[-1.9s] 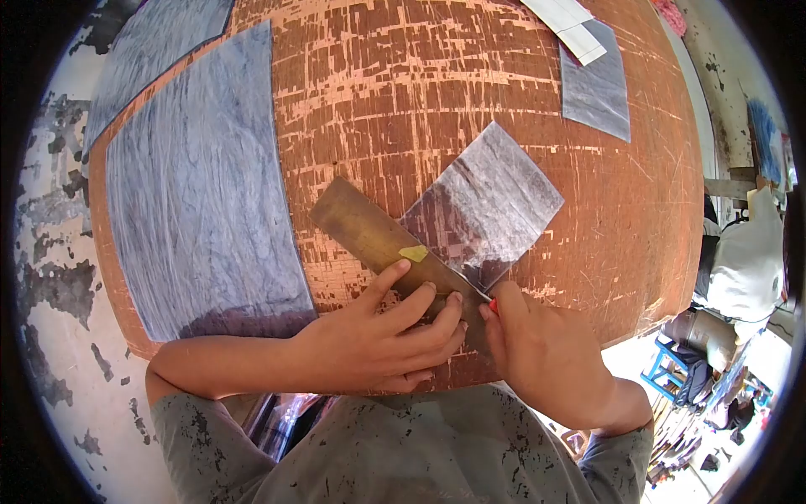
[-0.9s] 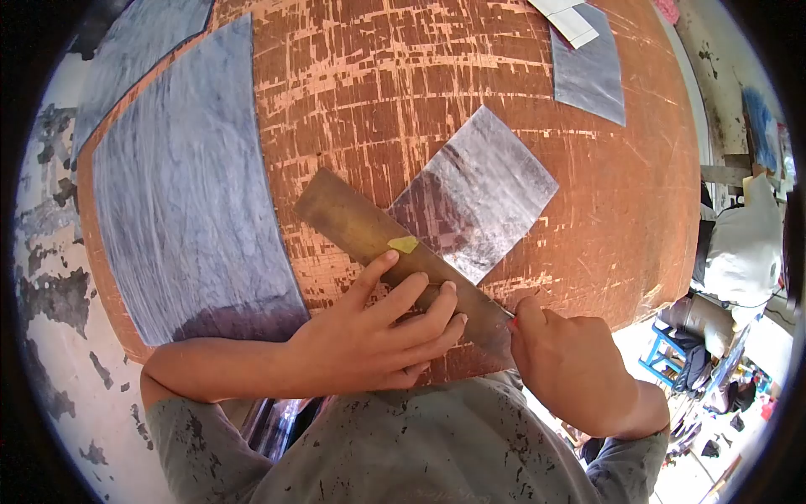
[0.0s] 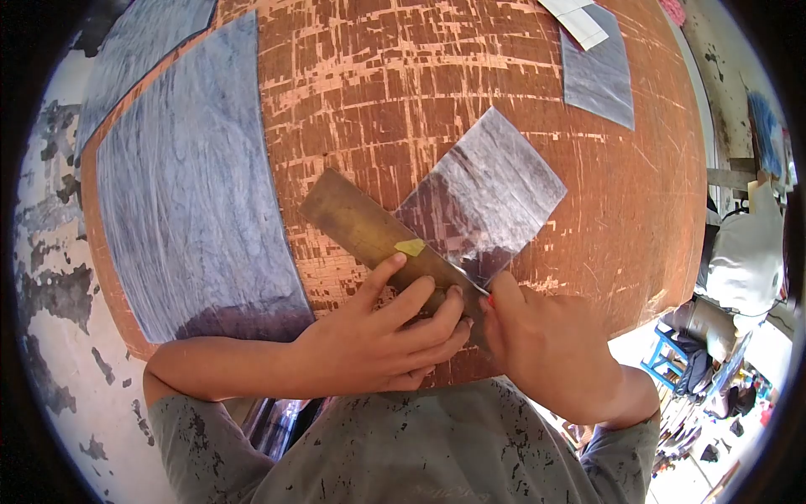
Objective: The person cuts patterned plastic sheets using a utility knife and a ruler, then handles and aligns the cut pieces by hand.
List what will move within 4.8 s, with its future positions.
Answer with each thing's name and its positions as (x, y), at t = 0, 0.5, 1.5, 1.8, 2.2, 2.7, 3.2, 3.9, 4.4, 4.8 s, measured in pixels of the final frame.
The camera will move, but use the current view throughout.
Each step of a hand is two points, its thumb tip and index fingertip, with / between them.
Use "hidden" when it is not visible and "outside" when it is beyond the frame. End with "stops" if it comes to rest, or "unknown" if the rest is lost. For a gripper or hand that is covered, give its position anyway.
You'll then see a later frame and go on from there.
brownish metal ruler with yellow tape: (447, 280) (447, 279) (448, 279) (448, 279) (449, 278) (448, 280) (448, 301) stops
red utility knife: (489, 300) (518, 325) (487, 298) (491, 302) (526, 323) (555, 228) (498, 294) (497, 285) stops
right hand: (491, 314)/(510, 310) (523, 344)/(542, 332) (494, 317)/(510, 311) (508, 332)/(517, 318) (519, 343)/(533, 331) (522, 238)/(546, 199) (496, 304)/(511, 299) (492, 295)/(512, 295) (508, 307)/(518, 298) (507, 309)/(519, 298)

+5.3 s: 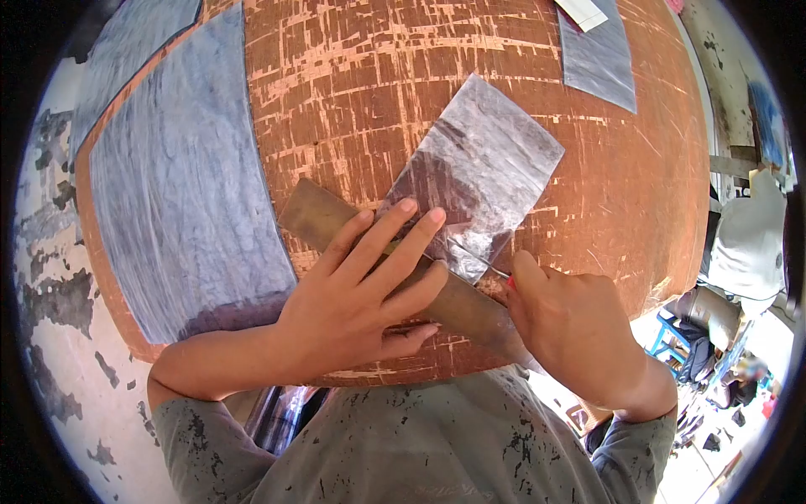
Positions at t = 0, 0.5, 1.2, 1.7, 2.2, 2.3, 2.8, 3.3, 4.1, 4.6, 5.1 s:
red utility knife: (511, 281) (524, 290) (552, 303) (511, 278) (508, 278) (508, 278) (509, 277) (506, 278) (509, 280) (529, 293) (603, 280)
right hand: (519, 302)/(530, 288) (522, 309)/(545, 299) (542, 315)/(561, 307) (505, 289)/(523, 280) (503, 288)/(523, 283) (502, 288)/(522, 283) (499, 288)/(521, 281) (498, 288)/(518, 281) (508, 295)/(532, 289) (526, 306)/(547, 298) (588, 286)/(593, 273)

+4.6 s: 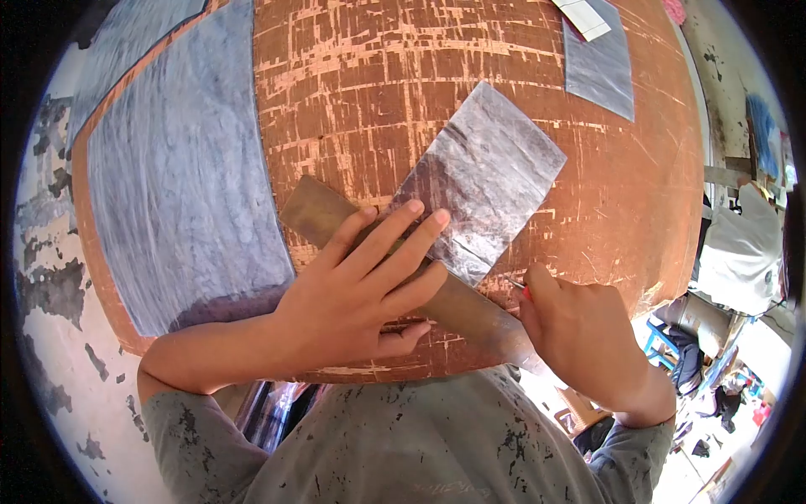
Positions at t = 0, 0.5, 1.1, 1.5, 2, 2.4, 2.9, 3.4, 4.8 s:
brownish metal ruler with yellow tape: (446, 294) (447, 296) (460, 343) (460, 343) (455, 340) (459, 329) (587, 280) (609, 236) (445, 265)
red utility knife: (525, 292) (598, 282) (614, 279) (605, 336) (574, 365) (585, 364) (635, 352) (615, 358) (551, 368)
small glossy grey marbled plastic sheet: (476, 183) (477, 184) (480, 215) (480, 215) (480, 215) (480, 215) (474, 222) (434, 217) (429, 201)
left hand: (414, 324)/(429, 269) (417, 324)/(432, 269) outside unknown
right hand: (522, 306)/(542, 298) (583, 287)/(587, 275) (596, 286)/(613, 261) (582, 340)/(608, 312) (537, 385)/(578, 349) (552, 383)/(579, 350) (592, 377)/(619, 338) (573, 386)/(596, 342) (512, 380)/(549, 347)

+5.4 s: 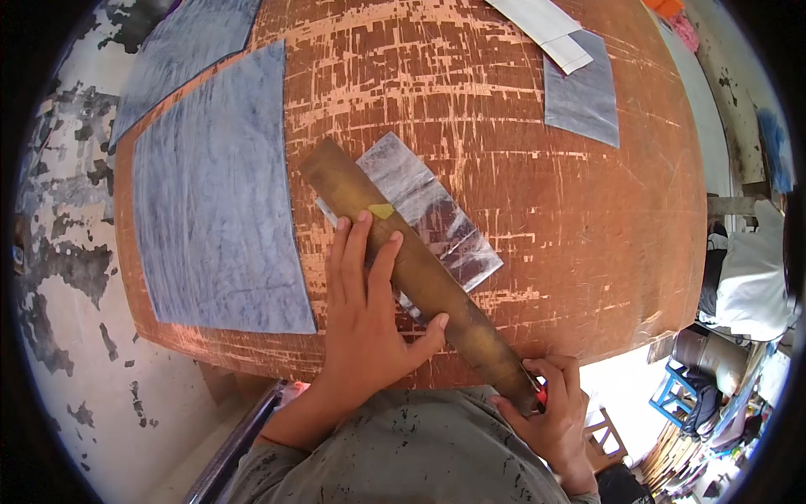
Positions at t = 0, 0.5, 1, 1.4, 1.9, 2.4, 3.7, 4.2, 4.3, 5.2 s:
brownish metal ruler with yellow tape: (421, 272) (419, 266) (419, 263) (419, 263) (416, 267) (412, 301) (416, 251) stops
red utility knife: (540, 393) (541, 393) (543, 394) (543, 392) (553, 385) (488, 358) (480, 306) (477, 305) (477, 304) (502, 336)
left hand: (435, 314)/(396, 234) (437, 314)/(397, 231) (434, 314)/(399, 233) (432, 313)/(398, 232) (433, 314)/(396, 232) (433, 317)/(410, 258) (413, 369)/(445, 325) stops
right hand: (496, 399)/(530, 363) (496, 401)/(530, 364) (497, 399)/(530, 364) (497, 398)/(530, 364) (505, 396)/(536, 358) (488, 364)/(477, 318) (472, 319)/(492, 319) (468, 316)/(490, 319) (468, 316)/(490, 319) (497, 350)/(517, 344)

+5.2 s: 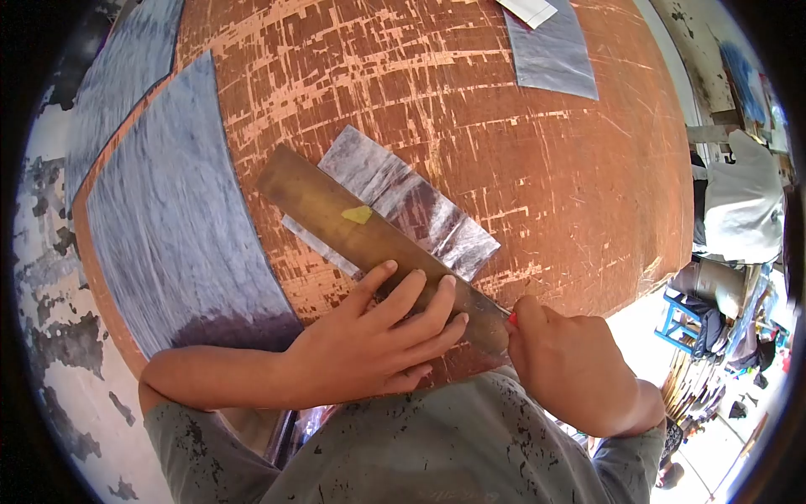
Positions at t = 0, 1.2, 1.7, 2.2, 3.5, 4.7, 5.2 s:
red utility knife: (513, 320) (501, 312) (483, 293) (476, 294) (481, 293) (540, 312) (508, 239)
right hand: (510, 335)/(529, 325) (509, 336)/(520, 322) (480, 309)/(500, 302) (489, 318)/(500, 304) (474, 306)/(498, 303) (518, 323)/(536, 310) (485, 249)/(498, 218)

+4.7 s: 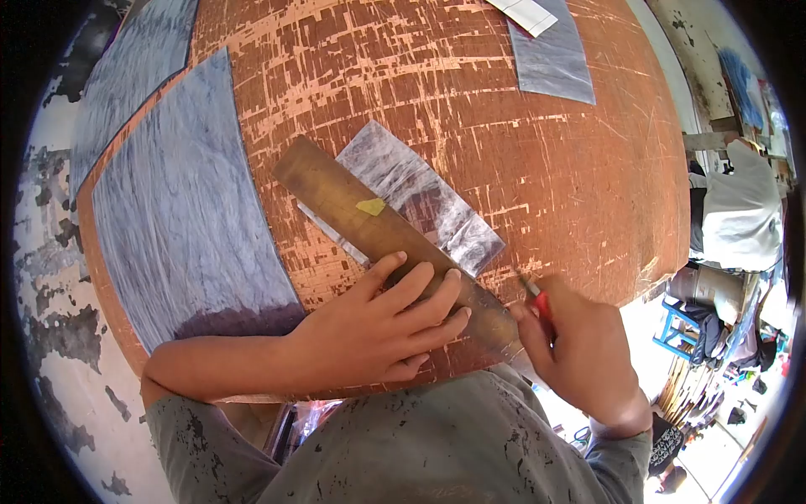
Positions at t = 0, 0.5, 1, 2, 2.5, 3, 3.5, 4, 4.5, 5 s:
brownish metal ruler with yellow tape: (418, 251) (399, 259) (398, 265) stops
red utility knife: (540, 304) (510, 233) (486, 279) (474, 268) (475, 269) (476, 269) (468, 265) (467, 264) (481, 269) (489, 272)
small glossy grey marbled plastic sheet: (402, 202) (387, 214) stops
left hand: (419, 361)/(459, 317) (424, 358)/(448, 315) (413, 286)/(413, 203) stops
right hand: (520, 314)/(537, 302) (488, 243)/(500, 213) (480, 291)/(494, 276) (476, 285)/(488, 273) (475, 285)/(488, 272) (478, 285)/(489, 272) (468, 292)/(487, 273) (475, 289)/(485, 271) (496, 287)/(504, 275) (506, 293)/(513, 276)

